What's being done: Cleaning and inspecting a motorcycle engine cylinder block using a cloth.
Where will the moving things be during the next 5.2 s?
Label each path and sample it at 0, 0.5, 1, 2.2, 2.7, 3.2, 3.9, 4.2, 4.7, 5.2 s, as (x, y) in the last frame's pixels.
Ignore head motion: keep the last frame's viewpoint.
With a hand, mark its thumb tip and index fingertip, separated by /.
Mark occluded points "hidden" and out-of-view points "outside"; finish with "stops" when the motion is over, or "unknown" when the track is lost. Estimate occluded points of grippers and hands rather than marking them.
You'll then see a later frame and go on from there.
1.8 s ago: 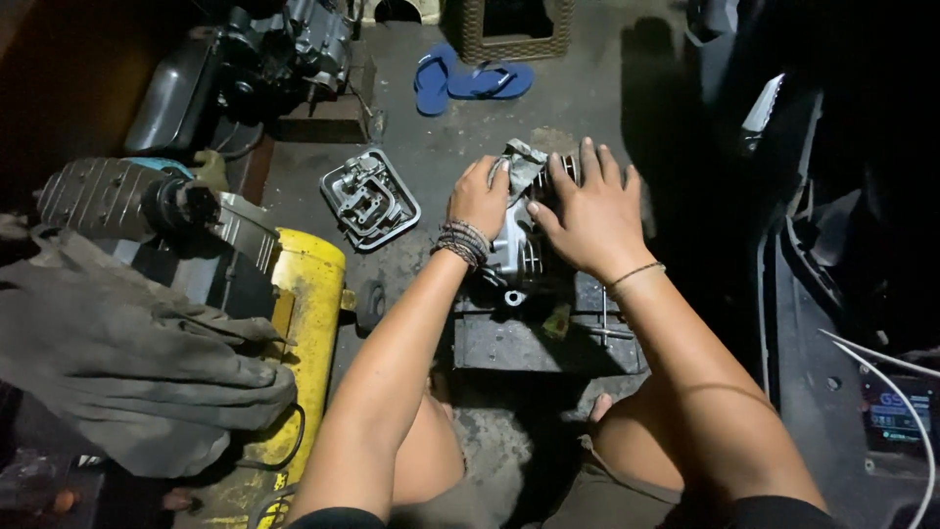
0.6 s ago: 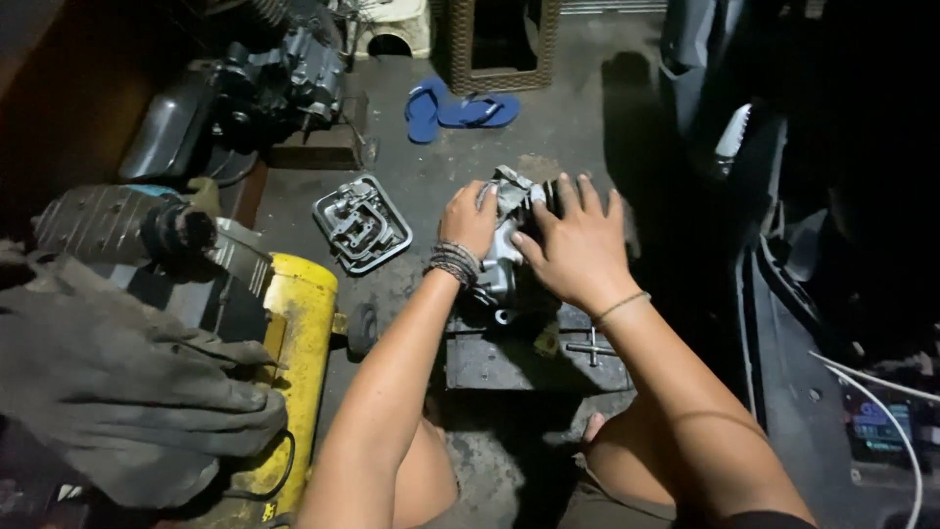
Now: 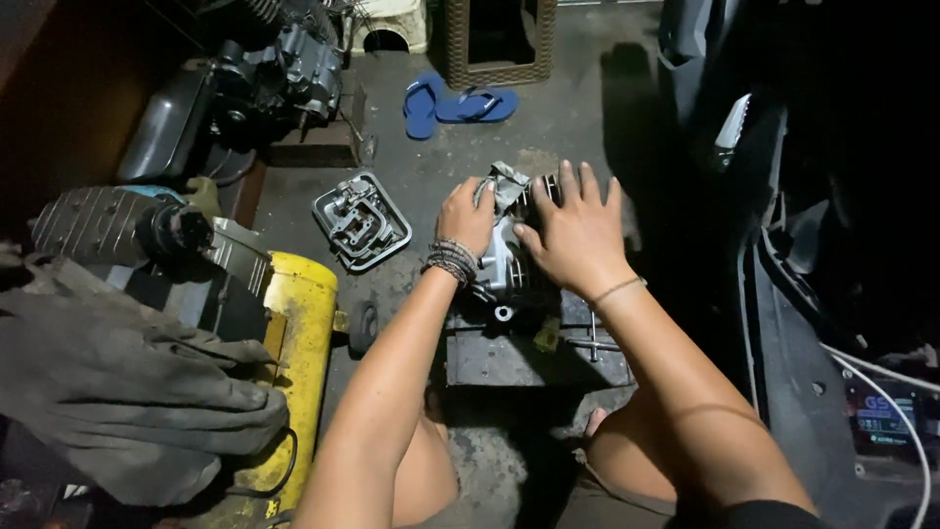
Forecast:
small grey cloth: (507, 184) (506, 185) (504, 185) (507, 187) (507, 183) (489, 176) (499, 184) stops
left hand: (493, 186)/(483, 180) (490, 187)/(485, 182) (493, 189)/(482, 185) (496, 189)/(482, 183) (494, 188)/(481, 181) (469, 179)/(470, 180) (491, 182)/(470, 183) stops

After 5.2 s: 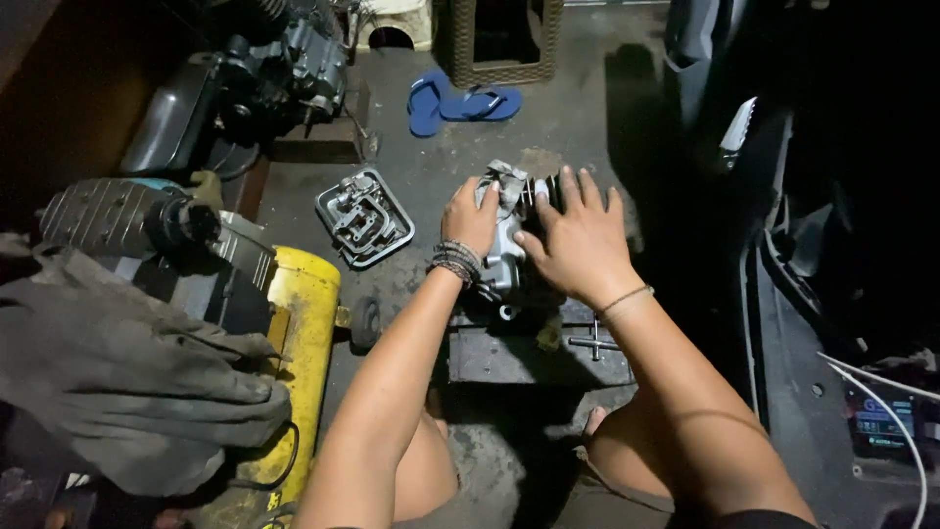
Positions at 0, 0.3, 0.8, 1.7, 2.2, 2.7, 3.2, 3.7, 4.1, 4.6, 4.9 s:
small grey cloth: (504, 182) (503, 183) (505, 181) (504, 182) (501, 185) (515, 183) (501, 173) (482, 165) (530, 197) (538, 214) (528, 220)
left hand: (500, 182)/(479, 181) (497, 182)/(476, 181) (499, 184)/(483, 179) (500, 184)/(479, 181) (482, 178)/(478, 171) (503, 174)/(517, 169) (478, 170)/(498, 167) (463, 163)/(477, 150) (522, 200)/(530, 189) (508, 202)/(500, 223) (495, 205)/(497, 219)
right hand: (521, 238)/(540, 197) (528, 238)/(543, 196) (528, 227)/(542, 188) (521, 224)/(540, 180) (535, 216)/(542, 176) (524, 231)/(530, 154) (548, 210)/(567, 135) (573, 199)/(590, 136) (553, 205)/(596, 124) (601, 199)/(598, 133) (598, 199)/(595, 135)

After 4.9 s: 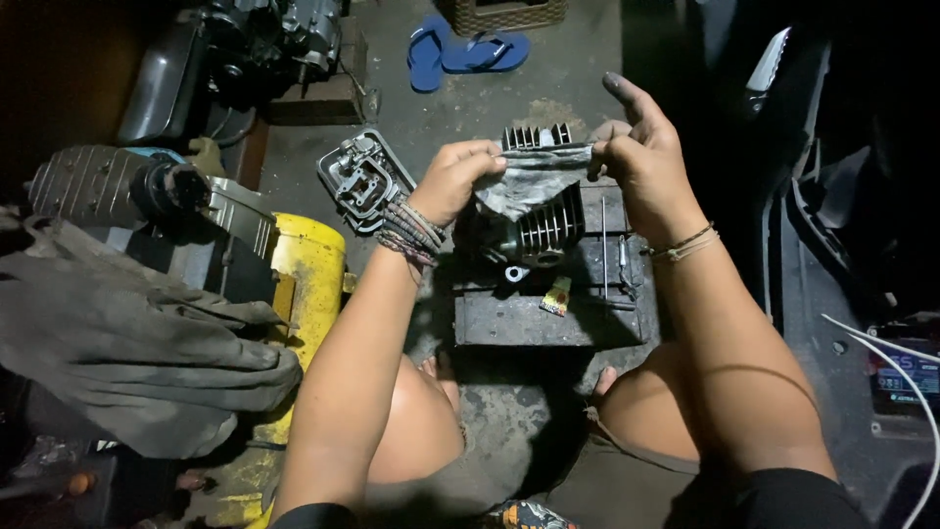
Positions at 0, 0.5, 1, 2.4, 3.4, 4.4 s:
small grey cloth: (532, 175) (539, 163) (527, 161) (567, 178) (561, 157) (562, 170)
finned metal engine cylinder block: (533, 216) (533, 216) (533, 216) (528, 200) (530, 195) (541, 203)
left hand: (496, 160)/(499, 175) (496, 164)/(503, 154) (495, 164)/(492, 139) (526, 189)/(541, 167) (579, 183)/(542, 129) (606, 251)/(550, 136)
right hand: (607, 149)/(605, 78) (614, 137)/(627, 66) (567, 173)/(583, 77) (618, 160)/(591, 92) (606, 125)/(586, 102) (615, 123)/(573, 100)

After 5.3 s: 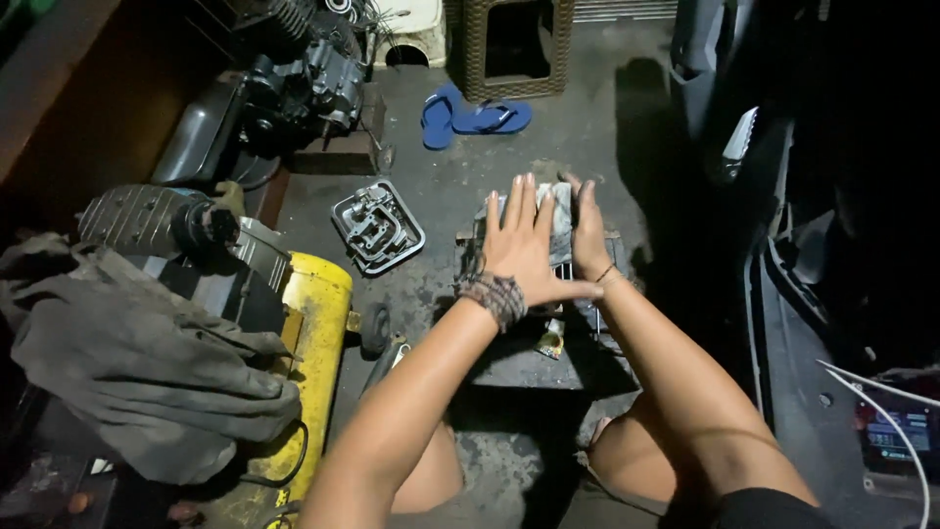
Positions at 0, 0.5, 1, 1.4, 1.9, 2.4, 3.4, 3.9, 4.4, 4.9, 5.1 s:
left hand: (602, 294)/(549, 195) (597, 309)/(548, 205) (593, 315)/(552, 202) (595, 322)/(553, 206) (596, 314)/(554, 200) (598, 290)/(554, 185) (607, 283)/(553, 186) (605, 299)/(555, 198) (604, 303)/(555, 206) (606, 303)/(555, 202) (606, 281)/(555, 187)
right hand: (594, 182)/(562, 171) (584, 181)/(556, 170) (593, 189)/(560, 181) (567, 206)/(558, 176) (573, 199)/(565, 178) (578, 207)/(572, 185) (580, 196)/(562, 183) (581, 201)/(561, 189) (583, 197)/(566, 186) stops

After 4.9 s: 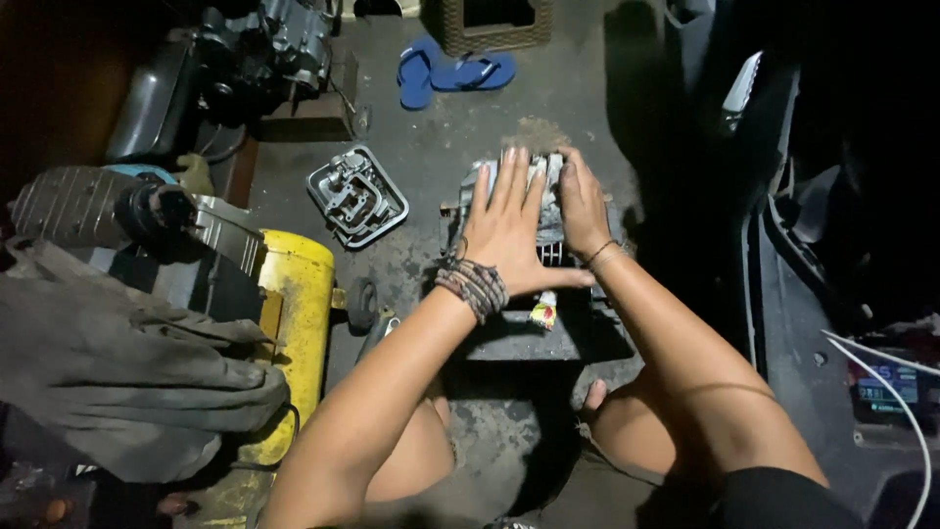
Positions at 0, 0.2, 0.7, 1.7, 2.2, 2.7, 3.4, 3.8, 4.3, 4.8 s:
small grey cloth: (548, 198) (549, 185) (544, 186) (546, 191) (548, 183) (554, 179) (555, 194) (552, 196) stops
left hand: (594, 280)/(540, 171) (594, 256)/(539, 154) (593, 263)/(536, 159) (583, 274)/(539, 170) (587, 254)/(537, 156) (589, 245)/(541, 146) (595, 269)/(546, 168) (594, 273)/(544, 169) (590, 279)/(542, 175) (585, 271)/(543, 171)

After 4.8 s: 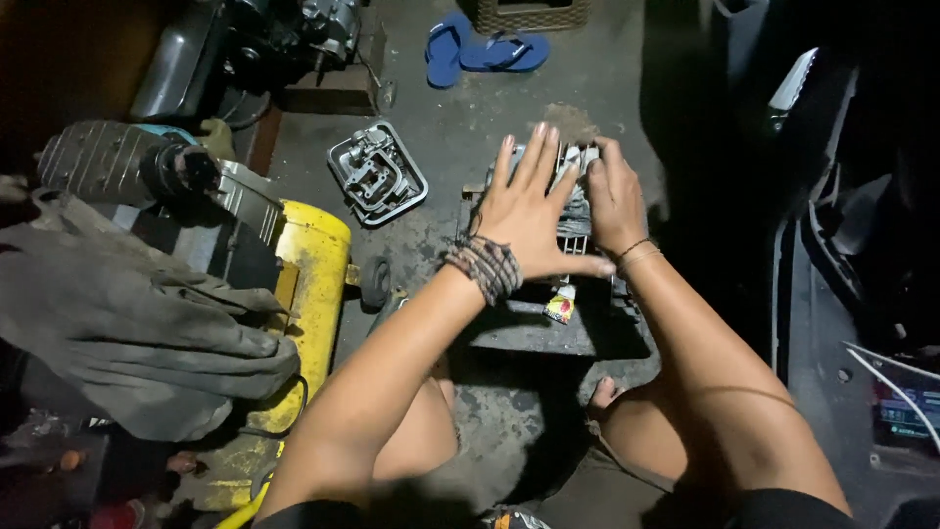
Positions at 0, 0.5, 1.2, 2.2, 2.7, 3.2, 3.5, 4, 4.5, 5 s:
left hand: (611, 272)/(574, 164) (611, 263)/(572, 148) (612, 288)/(571, 175) (629, 248)/(585, 139) (625, 267)/(577, 159) (623, 260)/(575, 156) (627, 250)/(577, 147) (615, 257)/(570, 147) (619, 258)/(570, 146) (615, 250)/(574, 140)
right hand: (596, 166)/(586, 146) (595, 167)/(586, 156) (597, 159)/(587, 144) (612, 153)/(590, 145) (603, 155)/(586, 141) (599, 157)/(586, 141) (599, 155)/(587, 141) (597, 158)/(588, 139) (602, 155)/(587, 137) (603, 154)/(587, 140)

